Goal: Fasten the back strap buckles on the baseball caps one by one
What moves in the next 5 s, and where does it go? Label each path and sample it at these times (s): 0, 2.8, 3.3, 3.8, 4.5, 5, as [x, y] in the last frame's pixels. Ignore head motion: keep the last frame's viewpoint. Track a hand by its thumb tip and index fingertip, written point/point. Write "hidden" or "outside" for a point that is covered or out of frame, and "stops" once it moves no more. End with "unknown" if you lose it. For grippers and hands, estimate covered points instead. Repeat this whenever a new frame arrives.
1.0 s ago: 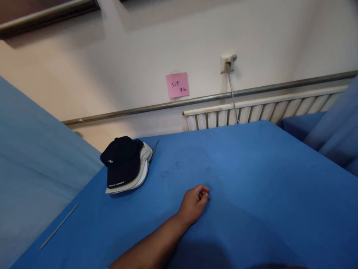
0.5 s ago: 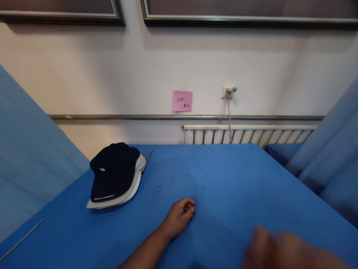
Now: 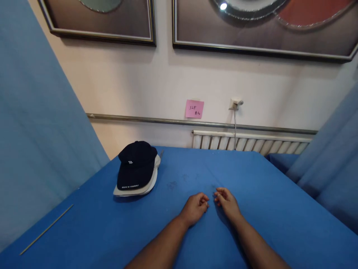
left hand: [206, 205]/[210, 202] [208, 206]/[210, 207] [209, 206]/[210, 208] [211, 203]/[210, 205] [216, 202]/[209, 221] [203, 166]/[200, 181]

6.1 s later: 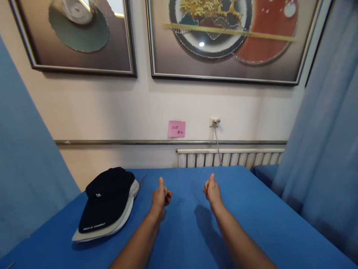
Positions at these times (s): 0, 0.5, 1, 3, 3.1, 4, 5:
navy baseball cap: [108, 198] [108, 198] [108, 198] [191, 215] [191, 209] [192, 205] [197, 203]
left hand: [164, 178]/[166, 196] [188, 231]/[189, 232] [167, 208]/[167, 202] [178, 200]/[175, 190] unknown
right hand: [211, 175]/[206, 189] [191, 230]/[185, 231] [191, 221]/[190, 221] [207, 204]/[203, 201] [208, 202]/[205, 197] [207, 200]/[207, 194] [215, 231]/[206, 230]

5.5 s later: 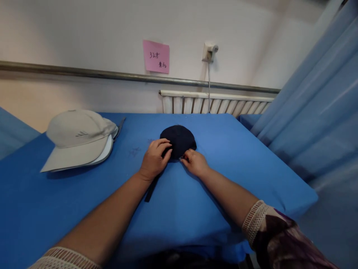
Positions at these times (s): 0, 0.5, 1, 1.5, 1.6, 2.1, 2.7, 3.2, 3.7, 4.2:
navy baseball cap: [178, 142] [177, 144] [175, 143] [176, 144] [177, 143] [174, 145] [173, 144] [171, 143] [170, 146] [169, 146]
left hand: [171, 150]/[172, 146] [167, 155]/[171, 146] [165, 158]/[176, 145] [172, 158]/[174, 160] [171, 158]/[174, 160] [139, 167]/[148, 164] [153, 187]/[163, 185] [166, 179]/[169, 179] [171, 168]/[168, 171] [168, 165]/[168, 169]
right hand: [182, 160]/[183, 158] [181, 163]/[179, 160] [187, 165]/[183, 164] [194, 151]/[191, 150] [193, 154]/[189, 153] [190, 159]/[186, 159] [188, 167]/[183, 163] [182, 169]/[178, 164] [183, 162]/[180, 162] [183, 172]/[176, 167]

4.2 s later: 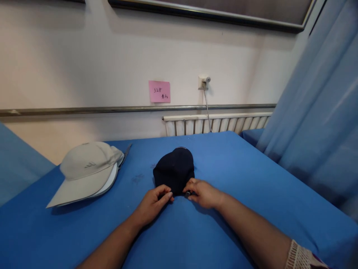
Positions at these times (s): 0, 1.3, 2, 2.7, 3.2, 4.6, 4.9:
navy baseball cap: [174, 170] [176, 168] [174, 171] [173, 169] [162, 165] [166, 186] [164, 186]
left hand: [173, 193]/[173, 197] [173, 189]/[172, 191] [155, 204]/[163, 202] [166, 198]/[166, 203] [138, 178]/[141, 187] [157, 164]/[156, 166] [157, 179]/[162, 189]
right hand: [189, 199]/[182, 193] [190, 198]/[185, 195] [198, 182]/[191, 181] [184, 201]/[180, 196] [171, 180]/[169, 177] [178, 179]/[173, 169] [178, 179]/[175, 177]

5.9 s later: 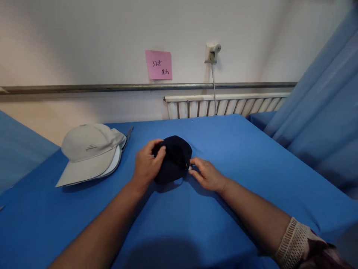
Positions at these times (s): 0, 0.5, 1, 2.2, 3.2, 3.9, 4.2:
navy baseball cap: [173, 158] [171, 159] [170, 155] [167, 153] stops
left hand: [164, 148]/[165, 142] [165, 144]/[167, 141] [176, 167]/[178, 160] [184, 176]/[182, 165] [181, 168]/[179, 170] [181, 172]/[180, 167] [181, 171]/[178, 171]
right hand: [191, 171]/[187, 166] [187, 175]/[181, 173] [186, 175]/[186, 174] [190, 169]/[192, 163] [192, 176]/[189, 168] [188, 179]/[185, 174] [186, 177]/[185, 177]

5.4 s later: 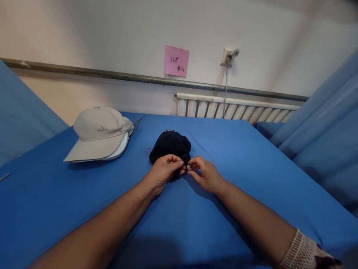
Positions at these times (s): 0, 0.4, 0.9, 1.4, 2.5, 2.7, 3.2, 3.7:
left hand: [186, 162]/[182, 165] [187, 162]/[182, 163] [188, 168]/[186, 168] [188, 170]/[187, 171] [187, 163]/[186, 167] [187, 169]/[187, 171] [185, 166]/[187, 165] [184, 170]/[185, 169]
right hand: [189, 173]/[187, 167] [192, 168]/[194, 162] [191, 171]/[193, 165] [191, 172]/[189, 169] [191, 172]/[190, 168] [191, 171]/[190, 167] stops

